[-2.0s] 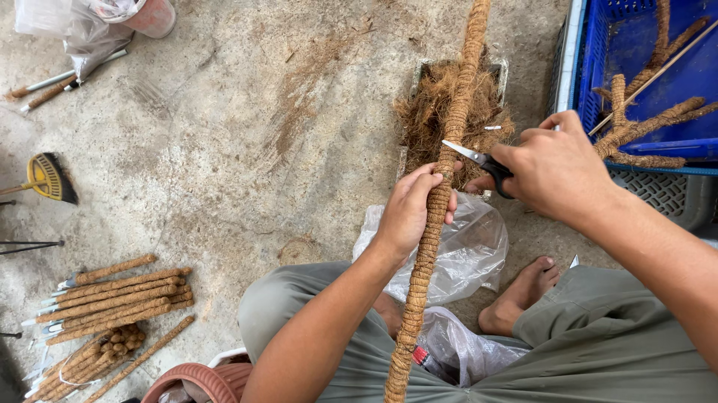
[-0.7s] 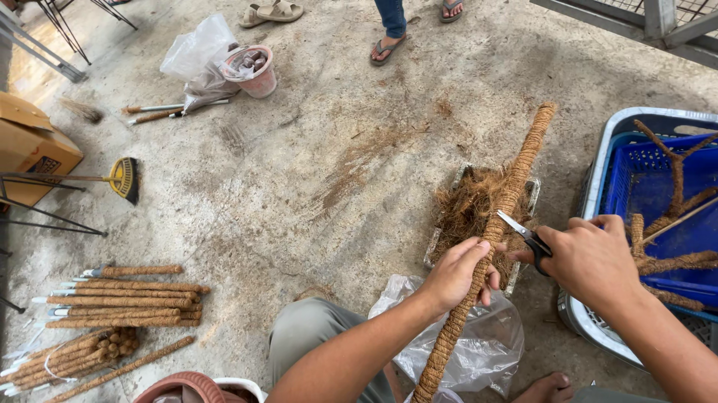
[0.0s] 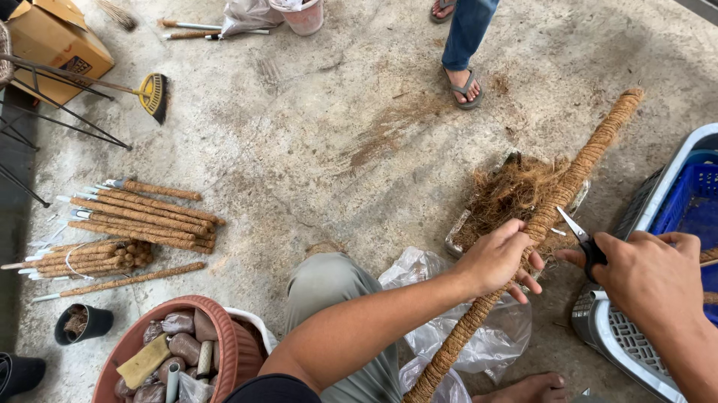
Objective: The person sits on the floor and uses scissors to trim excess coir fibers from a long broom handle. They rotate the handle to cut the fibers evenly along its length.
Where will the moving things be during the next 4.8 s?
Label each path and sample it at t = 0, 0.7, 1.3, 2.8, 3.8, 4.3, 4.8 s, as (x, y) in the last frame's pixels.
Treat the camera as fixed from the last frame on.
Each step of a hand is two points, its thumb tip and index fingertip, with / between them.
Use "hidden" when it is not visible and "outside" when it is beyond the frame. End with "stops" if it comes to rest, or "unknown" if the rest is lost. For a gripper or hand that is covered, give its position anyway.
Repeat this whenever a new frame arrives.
black-handled scissors: (586, 241) (587, 235) (589, 240) (577, 253) (597, 247) (593, 243) (594, 238)
left hand: (526, 235)/(528, 220) (543, 234)/(541, 236) (549, 237)/(545, 235) (544, 246)/(535, 233) (544, 245)/(534, 230) (550, 254)/(531, 227) (554, 265)/(540, 231)
right hand: (594, 263)/(608, 256) (566, 258)/(614, 252) (568, 265)/(614, 250) (560, 280)/(596, 258) (582, 270)/(618, 252) (578, 267)/(618, 257) (588, 262)/(625, 261)

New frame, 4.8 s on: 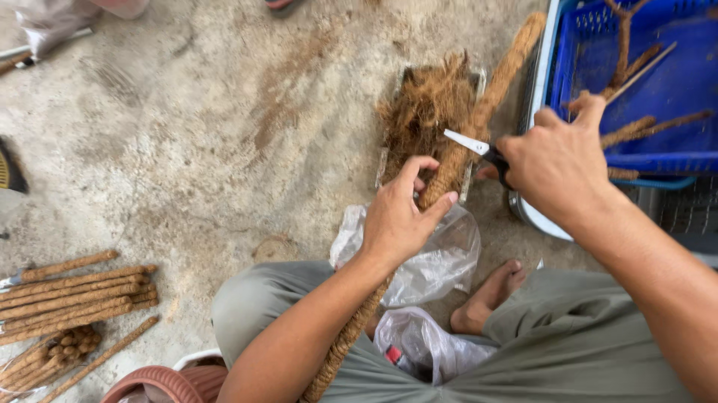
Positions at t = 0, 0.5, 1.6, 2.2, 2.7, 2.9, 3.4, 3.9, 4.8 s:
long coir-wrapped pole: (426, 207) (424, 203) (443, 190) (450, 194) (446, 192) (447, 190) (444, 196) (440, 197) (437, 202)
black-handled scissors: (487, 152) (495, 154) (511, 145) (528, 138) (527, 139) (517, 142) (532, 143) (528, 167) (524, 179)
left hand: (456, 197)/(434, 167) (450, 193)/(425, 170) (465, 190)/(440, 166) (473, 191)/(453, 168) (469, 189)/(447, 160) (466, 192)/(441, 161) (463, 196)/(437, 164) (460, 198)/(434, 167) (457, 202)/(431, 171)
right hand: (489, 178)/(519, 164) (485, 194)/(515, 161) (499, 185)/(545, 163) (531, 168)/(563, 157) (513, 177)/(560, 161) (523, 159)/(539, 146) (512, 178)/(566, 156) (515, 206)/(561, 184) (513, 222)/(546, 186)

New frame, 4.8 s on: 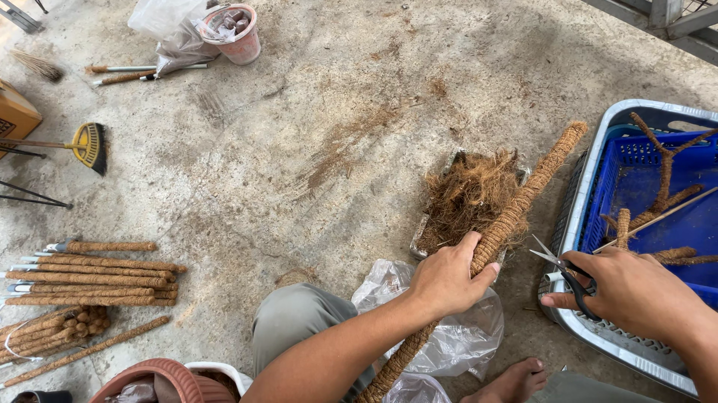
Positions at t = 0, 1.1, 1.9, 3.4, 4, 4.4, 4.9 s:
black-handled scissors: (561, 264) (558, 268) (561, 266) (548, 236) (539, 225) (533, 234) (533, 239)
left hand: (494, 269)/(473, 236) (494, 269)/(473, 237) (493, 270)/(475, 238) (497, 270)/(480, 248) (501, 264)/(490, 248) (496, 269)/(486, 264) (483, 258)/(475, 266)
right hand: (545, 302)/(582, 277) (542, 307)/(571, 273) (542, 302)/(571, 266) (529, 254)/(566, 256) (527, 247)/(565, 236) (522, 256)/(560, 250) (517, 273)/(550, 247)

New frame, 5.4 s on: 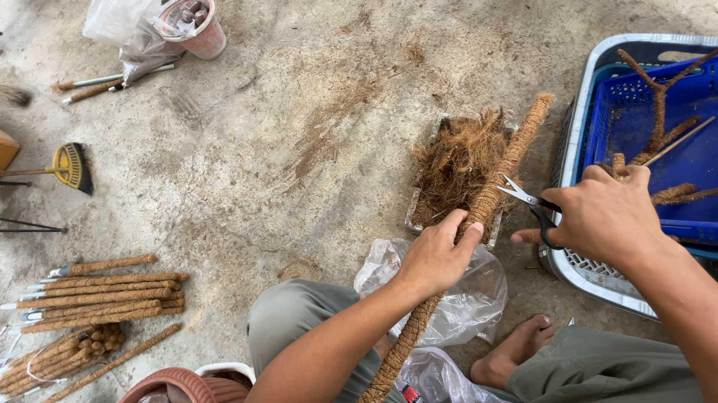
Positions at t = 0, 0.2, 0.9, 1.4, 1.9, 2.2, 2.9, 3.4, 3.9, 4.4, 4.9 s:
black-handled scissors: (534, 203) (528, 202) (523, 206) (526, 207) (530, 209) (525, 210) (518, 221) stops
left hand: (479, 227)/(467, 220) (480, 226)/(466, 215) (480, 232)/(467, 221) (483, 233)/(468, 218) (485, 233)/(466, 221) (485, 231)/(465, 224) (486, 233)/(467, 244) (487, 235)/(469, 251) (488, 246)/(472, 251) (499, 256)/(466, 248) (489, 235)/(475, 247)
right hand: (517, 246)/(548, 205) (512, 247)/(545, 209) (514, 237)/(547, 221) (523, 233)/(545, 216) (520, 252)/(548, 214) (521, 240)/(547, 225) (509, 267)/(538, 223) (519, 250)/(544, 221) (522, 246)/(545, 222) (535, 252)/(555, 230) (521, 251)/(540, 223)

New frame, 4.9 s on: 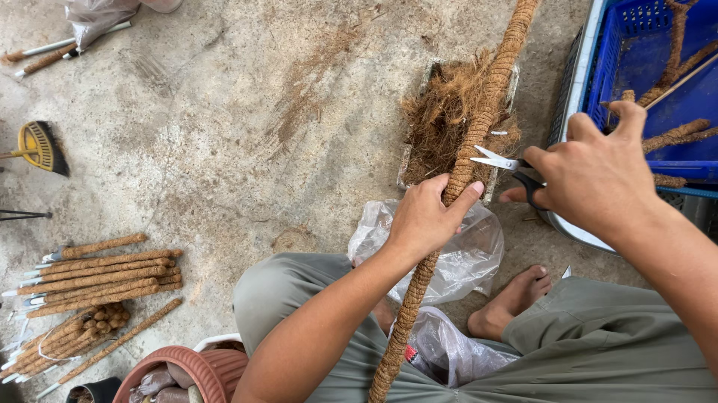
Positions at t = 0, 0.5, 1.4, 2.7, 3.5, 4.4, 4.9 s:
long coir-wrapped pole: (455, 190) (451, 187) (448, 185) (428, 110) (426, 138) (472, 152) (488, 165)
black-handled scissors: (516, 165) (505, 163) (489, 170) (524, 140) (473, 197) (494, 214) (506, 221)
left hand: (482, 187)/(467, 200) (478, 204)/(467, 196) (476, 200)/(465, 192) (446, 88)/(439, 71) (415, 109)/(428, 82) (498, 159)/(488, 140) (521, 183)/(507, 166)
right hand: (517, 201)/(539, 168) (524, 196)/(532, 161) (510, 189)/(515, 164) (483, 168)/(487, 153) (435, 239)/(476, 227) (446, 253)/(498, 237) (467, 264)/(528, 263)

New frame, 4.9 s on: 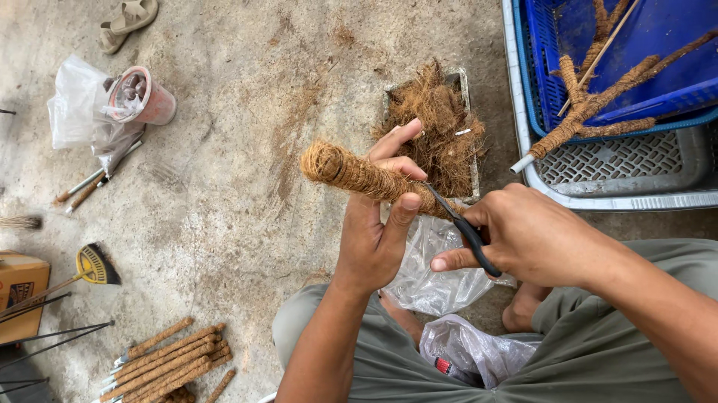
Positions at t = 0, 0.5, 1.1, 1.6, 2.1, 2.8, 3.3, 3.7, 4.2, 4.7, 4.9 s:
black-handled scissors: (460, 223) (462, 225) (483, 235) (491, 226) (485, 228) (484, 225) (468, 231) (468, 235) (468, 231) stops
left hand: (419, 195)/(420, 180) (414, 200)/(421, 166) (420, 207)/(430, 172) (419, 208)/(431, 172) (420, 210)/(430, 175) (420, 202)/(415, 179) (418, 203)/(413, 184) (418, 206)/(414, 182) stops
right hand: (434, 274)/(497, 256) (445, 286)/(516, 260) (471, 297)/(513, 276) (482, 277)/(545, 262) (487, 283)/(542, 262) (472, 286)/(498, 260) (455, 287)/(523, 261) (459, 297)/(524, 260) (452, 290)/(516, 257) (462, 282)/(525, 258) (453, 277)/(525, 262)

